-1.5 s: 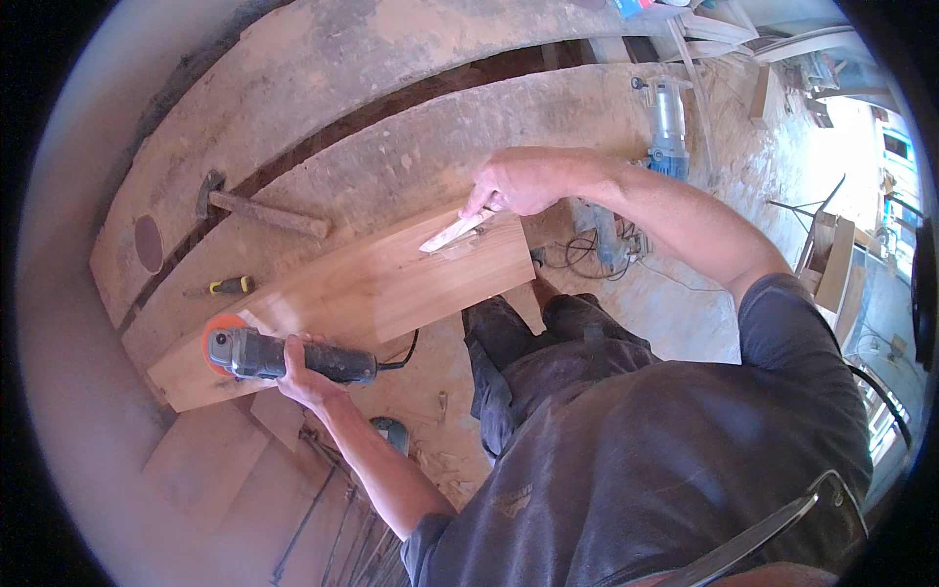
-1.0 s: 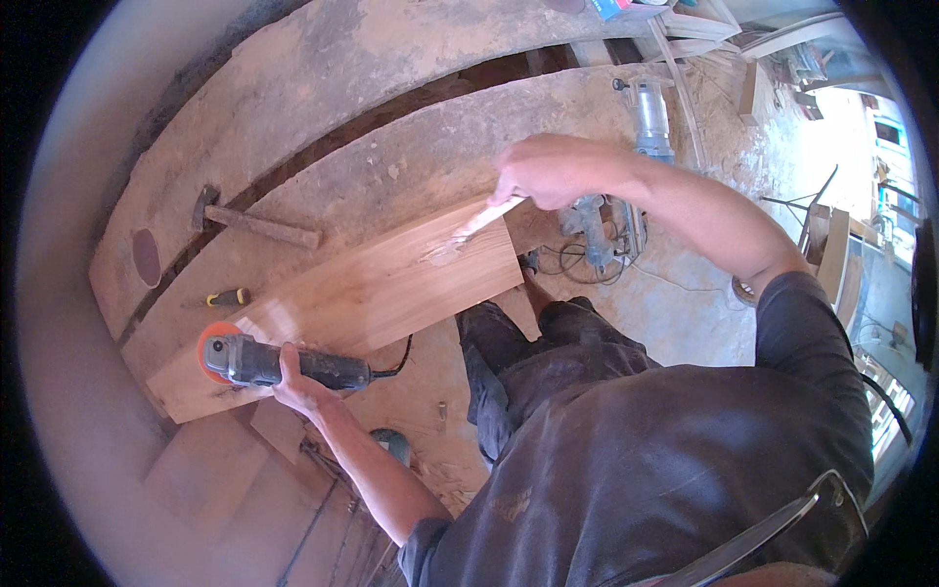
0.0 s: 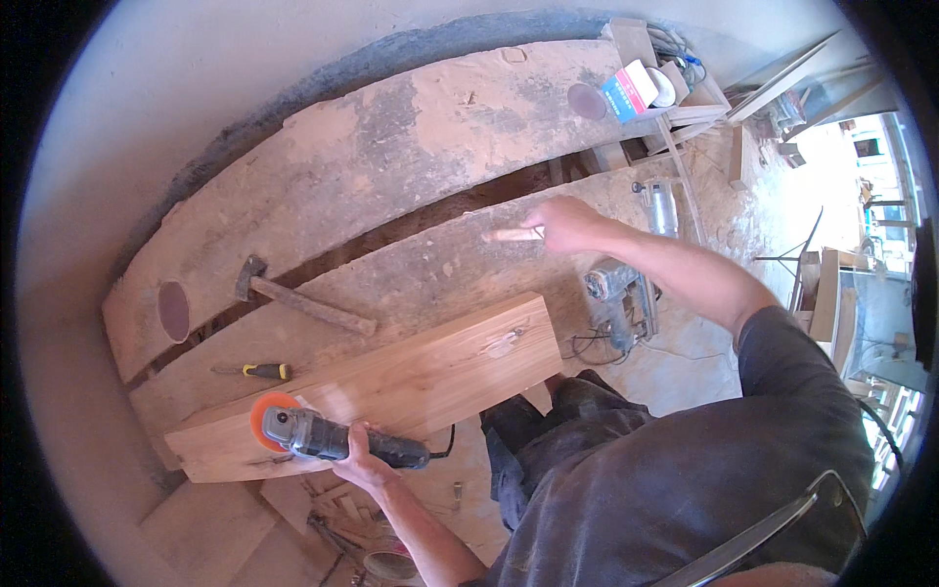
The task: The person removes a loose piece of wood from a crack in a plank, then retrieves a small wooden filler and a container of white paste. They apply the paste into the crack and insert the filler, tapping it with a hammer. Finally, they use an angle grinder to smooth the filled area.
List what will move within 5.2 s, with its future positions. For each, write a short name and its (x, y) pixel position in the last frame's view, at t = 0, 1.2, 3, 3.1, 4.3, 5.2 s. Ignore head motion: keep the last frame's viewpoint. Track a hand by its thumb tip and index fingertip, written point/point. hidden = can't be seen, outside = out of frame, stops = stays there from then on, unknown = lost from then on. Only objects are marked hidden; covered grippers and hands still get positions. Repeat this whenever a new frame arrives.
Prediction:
thin wooden stick: (528, 233) (557, 308) (562, 311) (571, 308) (592, 274) (515, 365)
right hand: (547, 229)/(528, 228) (569, 298)/(550, 299) (586, 305)/(581, 312) (588, 309)/(585, 315) (586, 266)/(585, 277) (531, 366)/(535, 368)

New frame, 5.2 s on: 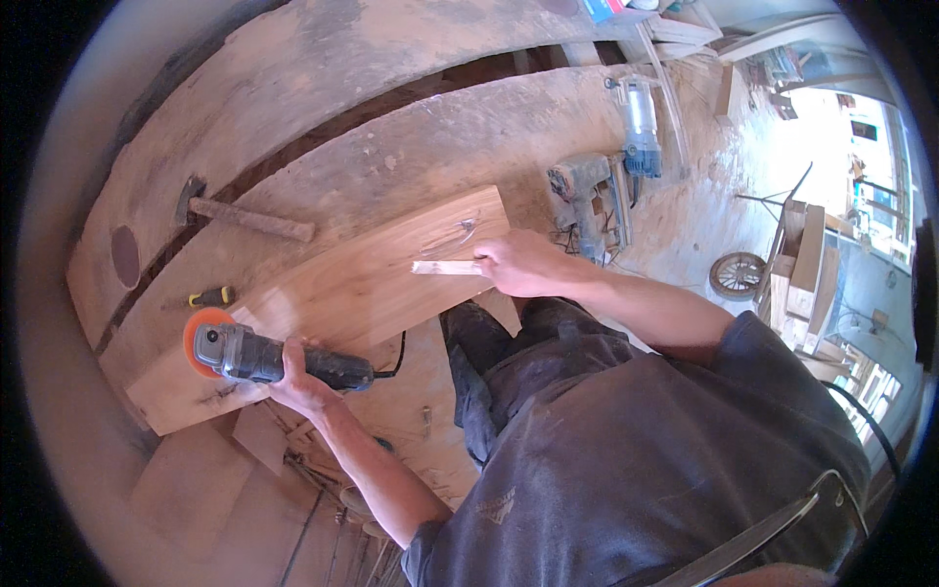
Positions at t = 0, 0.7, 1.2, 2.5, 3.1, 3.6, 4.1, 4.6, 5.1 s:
angle grinder with orange disc: (273, 360) (280, 360) (276, 359) (502, 307) (488, 304) (502, 300) (483, 304) (514, 296) (460, 325)
thin wooden stick: (467, 267) (445, 283) (515, 259) (510, 168) stops
left hand: (291, 342)/(282, 338) (284, 338)/(285, 339) (277, 335)/(275, 335) (530, 324)/(522, 319) (519, 316)/(516, 316) (524, 318)/(522, 316) (518, 318)/(516, 318) (535, 316)/(530, 313) (463, 341)/(473, 324)
right hand: (485, 269)/(491, 272) (461, 305)/(468, 295) (511, 272)/(518, 268) (510, 391)/(504, 344) (503, 382)/(502, 334) (510, 380)/(510, 332) (504, 381)/(506, 331) (511, 380)/(518, 330) (484, 400)/(467, 355)

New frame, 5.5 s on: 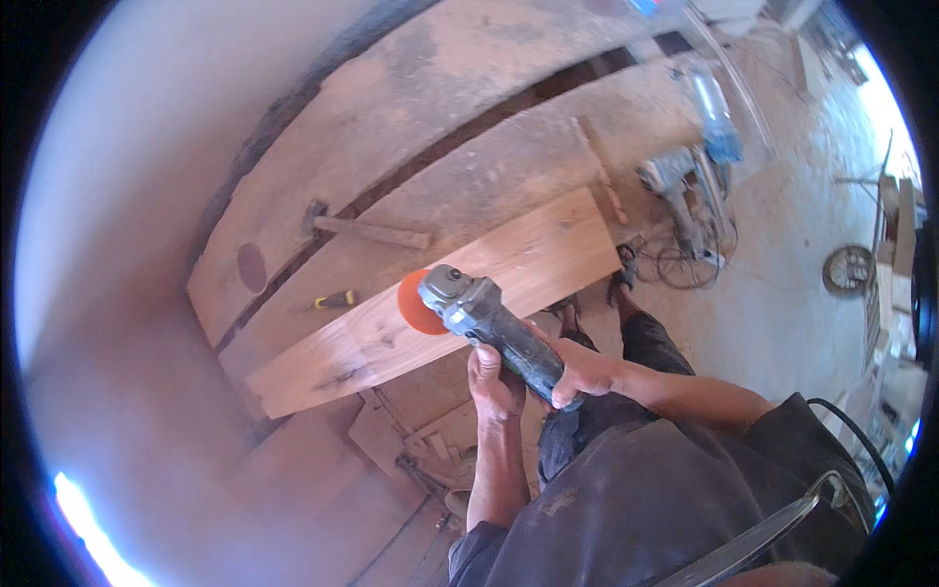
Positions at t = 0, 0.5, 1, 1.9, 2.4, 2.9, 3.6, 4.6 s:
angle grinder with orange disc: (496, 329) (372, 361) (294, 309) (317, 231) (323, 240) stops
wooden-handled hatchet hammer: (365, 230) (368, 234) (392, 209) (670, 343) (640, 312) (601, 288) (578, 281) (561, 276)
left hand: (478, 351)/(511, 321) (401, 354)/(399, 351) (321, 305)/(311, 311) (334, 253)/(310, 251) (531, 296)/(524, 274) (542, 294)/(527, 265) (536, 291)/(529, 265) (523, 290)/(523, 270)
right hand: (551, 404)/(539, 387) (431, 235)/(432, 224) (450, 229)/(449, 219) (656, 349)/(664, 338) (627, 336)/(641, 330) (597, 315)/(613, 303) (584, 308)/(595, 297) (569, 301)/(579, 284)

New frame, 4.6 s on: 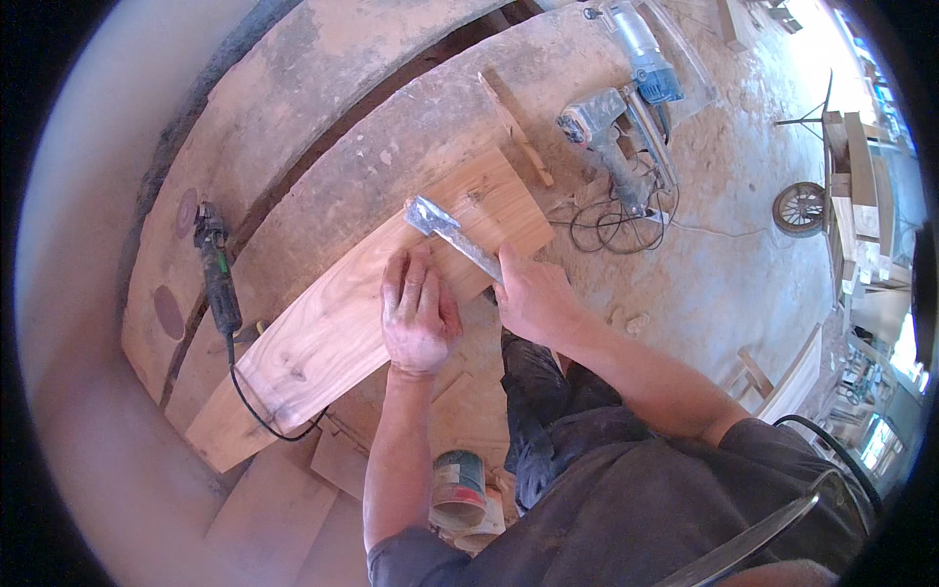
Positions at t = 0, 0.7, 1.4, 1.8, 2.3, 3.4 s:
angle grinder with orange disc: (216, 270) (216, 270) (216, 270) (216, 270) (217, 261) (493, 326)
wooden-handled hatchet hammer: (483, 261) (512, 252) (533, 248) (572, 190) (440, 63) (462, 61)
left hand: (440, 286)/(436, 262) (452, 282)/(444, 252) (447, 276)/(442, 254) (440, 279)/(439, 259) (246, 269)/(207, 268) (445, 364)/(490, 313)
right hand: (500, 290)/(508, 267) (524, 284)/(536, 267) (538, 282)/(550, 260) (561, 211)/(573, 198) (429, 80)/(437, 76) (528, 418)/(503, 385)

